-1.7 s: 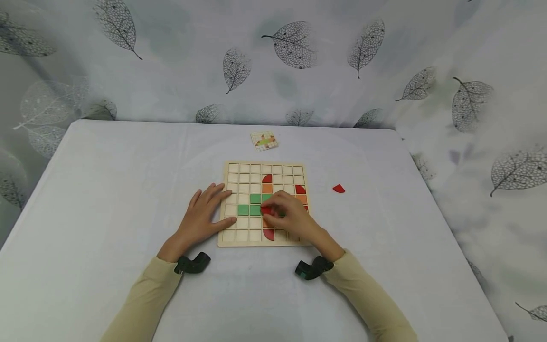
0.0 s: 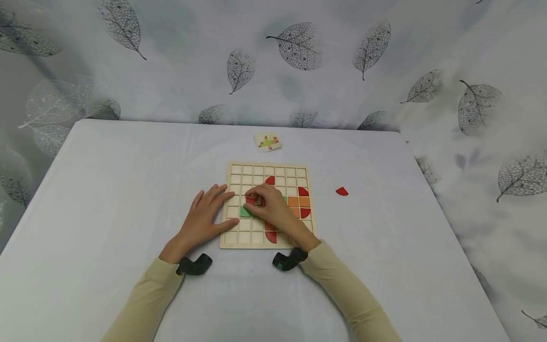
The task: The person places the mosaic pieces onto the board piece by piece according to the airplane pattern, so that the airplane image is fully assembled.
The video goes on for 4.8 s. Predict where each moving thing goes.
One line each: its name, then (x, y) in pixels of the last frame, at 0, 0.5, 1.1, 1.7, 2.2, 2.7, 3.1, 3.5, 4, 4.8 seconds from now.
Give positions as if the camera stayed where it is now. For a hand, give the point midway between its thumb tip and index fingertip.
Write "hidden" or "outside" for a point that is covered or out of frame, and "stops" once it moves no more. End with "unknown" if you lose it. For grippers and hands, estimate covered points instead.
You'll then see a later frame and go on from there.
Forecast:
right hand: (247, 202) (251, 204) (246, 202) (246, 202) (250, 201) (256, 200) (267, 199) (277, 196) (294, 194) (321, 192)

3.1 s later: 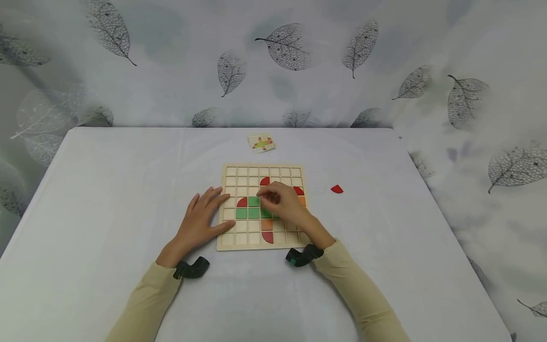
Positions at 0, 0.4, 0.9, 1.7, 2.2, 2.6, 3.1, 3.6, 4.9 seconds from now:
red quarter-circle mosaic piece: (337, 189) (337, 189) (337, 189) hidden hidden (336, 188) (333, 189) (332, 190) (314, 193)
right hand: (262, 199) (271, 196) (288, 194) (315, 191) (330, 187) (338, 187) (336, 190) (334, 191) (316, 196)

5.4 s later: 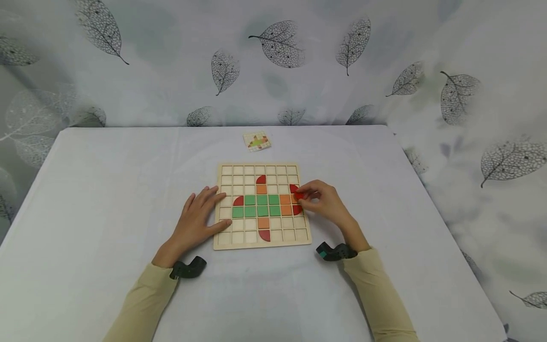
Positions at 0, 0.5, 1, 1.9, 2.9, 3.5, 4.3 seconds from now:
red quarter-circle mosaic piece: (299, 196) (282, 206) (270, 211) (243, 216) (228, 213) (226, 213) (220, 214)
right hand: (300, 197) (283, 207) (271, 214) (242, 218) (228, 216) (225, 216) (221, 214)

